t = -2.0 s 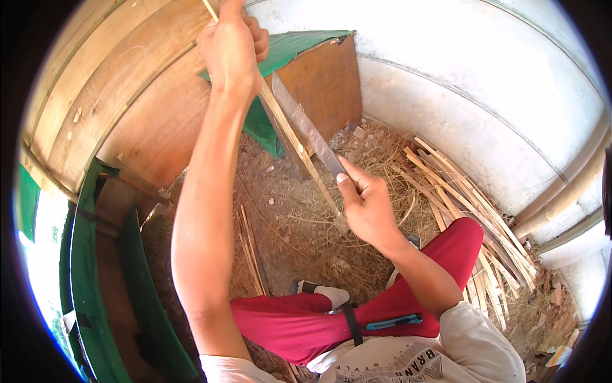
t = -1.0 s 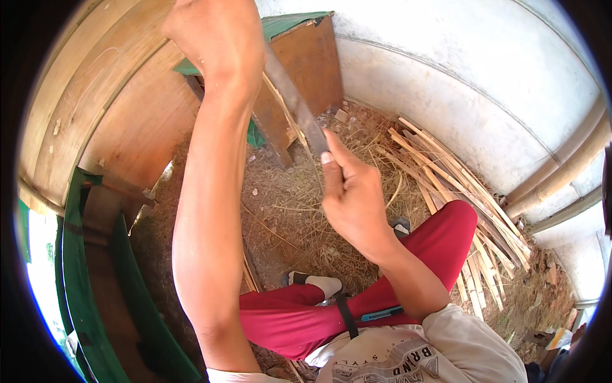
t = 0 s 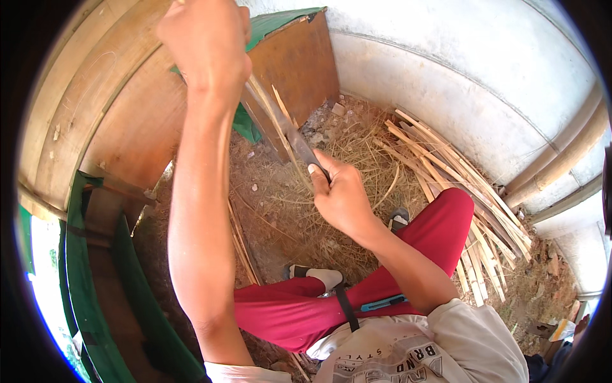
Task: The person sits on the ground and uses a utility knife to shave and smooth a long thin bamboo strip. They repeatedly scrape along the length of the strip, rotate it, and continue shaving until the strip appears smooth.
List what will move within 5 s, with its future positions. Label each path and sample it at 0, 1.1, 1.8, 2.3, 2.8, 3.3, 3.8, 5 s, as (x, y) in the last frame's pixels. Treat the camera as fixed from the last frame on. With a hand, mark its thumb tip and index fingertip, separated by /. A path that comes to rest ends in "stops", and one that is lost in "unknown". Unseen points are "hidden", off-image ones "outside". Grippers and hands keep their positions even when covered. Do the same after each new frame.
long thin bamboo strip: (266, 107) (255, 104) (257, 104) (250, 106) (246, 100) (229, 117) (237, 116) (250, 112)
long steel machete: (292, 136) (280, 119) (281, 124) (283, 123) (270, 120) (285, 138) (275, 138) (286, 123)
left hand: outside/(206, 7) (187, 1)/(187, 16) (187, 5)/(181, 22) (178, 9)/(174, 27) outside/(172, 29) (165, 10)/(149, 50) (168, 2)/(154, 42) outside/(161, 25)
right hand: (311, 171)/(309, 148) (301, 180)/(299, 153) (301, 186)/(300, 158) (307, 184)/(307, 164) (296, 185)/(297, 160) (316, 185)/(313, 184) (307, 183)/(307, 187) (311, 181)/(313, 189)

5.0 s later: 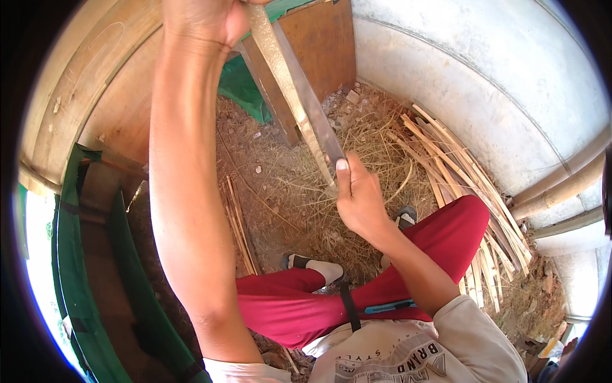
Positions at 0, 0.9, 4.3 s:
long thin bamboo strip: (285, 81) (270, 87) (283, 88)
long steel machete: (311, 103) (312, 135) (345, 204)
right hand: (333, 171)/(332, 180) (334, 187)/(335, 198) (355, 221)/(363, 235)

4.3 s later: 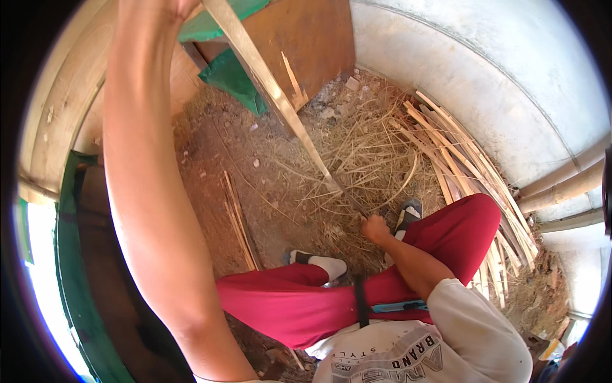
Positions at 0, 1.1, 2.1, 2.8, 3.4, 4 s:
long thin bamboo strip: (266, 81) (217, 87) (213, 103) (217, 118) (211, 130) (214, 130)
long steel machete: (348, 197) (344, 185) (341, 174) (338, 175) (342, 164) (336, 173)
right hand: (359, 214)/(367, 229) (355, 202)/(362, 218) (350, 195)/(357, 209) (353, 196)/(356, 206) (354, 190)/(355, 201) (351, 196)/(352, 206)

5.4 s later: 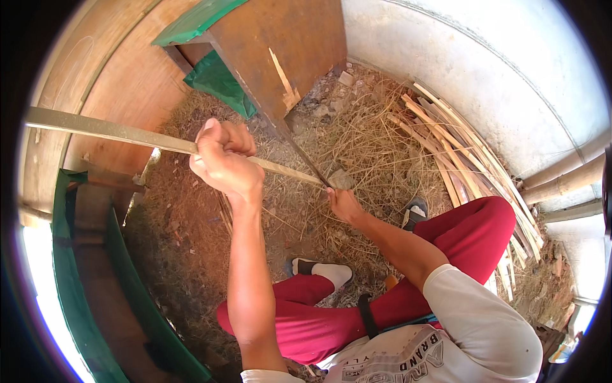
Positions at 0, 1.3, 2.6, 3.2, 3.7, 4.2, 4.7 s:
long thin bamboo strip: (184, 146) (172, 161) (195, 139) (204, 133) (194, 139) (198, 140) (188, 146)
left hand: (210, 122)/(224, 156) (194, 136)/(205, 169) (221, 117)/(228, 150) (228, 105)/(234, 143) (219, 115)/(227, 150) (219, 115)/(234, 149) (203, 122)/(221, 151)
right hand: (326, 189)/(333, 201) (326, 187)/(333, 189) (336, 194)/(342, 195) (336, 195)/(342, 200) (326, 195)/(332, 197) (335, 201)/(342, 207) (332, 203)/(339, 212)

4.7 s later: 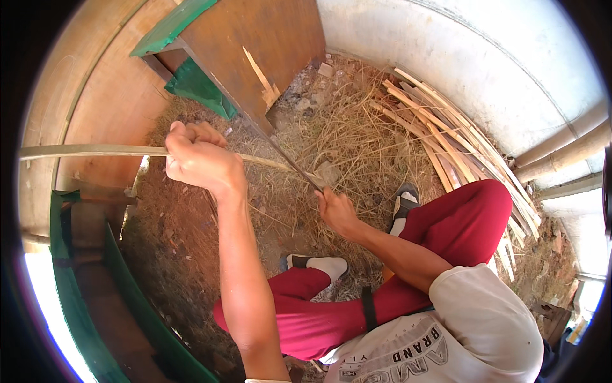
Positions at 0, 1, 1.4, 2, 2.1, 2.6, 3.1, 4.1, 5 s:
long thin bamboo strip: (163, 151) (163, 163) (170, 157) (166, 159) (167, 161) (168, 156) (158, 211) (157, 249) (226, 239)
long steel machete: (291, 163) (282, 160) (323, 185) (334, 190) (321, 187) (344, 201) (339, 184) (474, 221) hidden
blue utility knife: (424, 313) (424, 313) (424, 313) (424, 313) (424, 313) (424, 313) (424, 313) (424, 313) (404, 327)
left hand: (176, 125)/(195, 153) (179, 137)/(199, 161) (189, 130)/(208, 157) (182, 131)/(205, 155) (182, 133)/(203, 159) (190, 130)/(208, 158) (87, 210)/(108, 232) (87, 290)/(109, 298) (159, 262)/(173, 261)
right hand: (320, 195)/(328, 203) (317, 193)/(324, 196) (337, 199)/(344, 207) (348, 208)/(355, 212) (340, 206)/(348, 212) (358, 214)/(363, 219) (360, 202)/(367, 208) (477, 223)/(474, 238) (417, 304)/(423, 297)

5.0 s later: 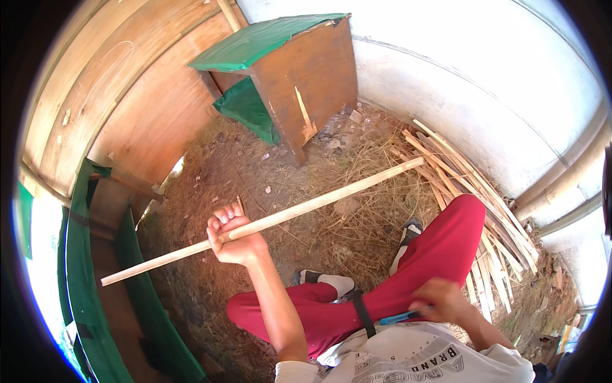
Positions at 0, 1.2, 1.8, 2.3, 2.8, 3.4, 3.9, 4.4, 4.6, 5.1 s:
long thin bamboo strip: (268, 222) (307, 213) (331, 174) (329, 179) (338, 202) (335, 211) (338, 207) stops
blue utility knife: (402, 316) (373, 189) (391, 161) (381, 156) (370, 158) (351, 198) (353, 189) (357, 191) (360, 190) (360, 181)
left hand: (206, 228)/(219, 230) (278, 219)/(287, 212) (296, 321)/(288, 303) (283, 239)/(260, 220) (313, 255)/(318, 258) (326, 250)/(335, 248) (330, 259)/(323, 250) (328, 258)/(332, 254) (327, 255)/(335, 255) (325, 250)/(331, 253)
right hand: (414, 304)/(419, 298) (361, 173)/(361, 180) (380, 148)/(378, 154) (369, 144)/(372, 149) (361, 165)/(362, 177) (335, 203)/(337, 209) (338, 196)/(342, 200) (338, 193)/(344, 197) (339, 192)/(344, 194) (342, 189)/(345, 189)

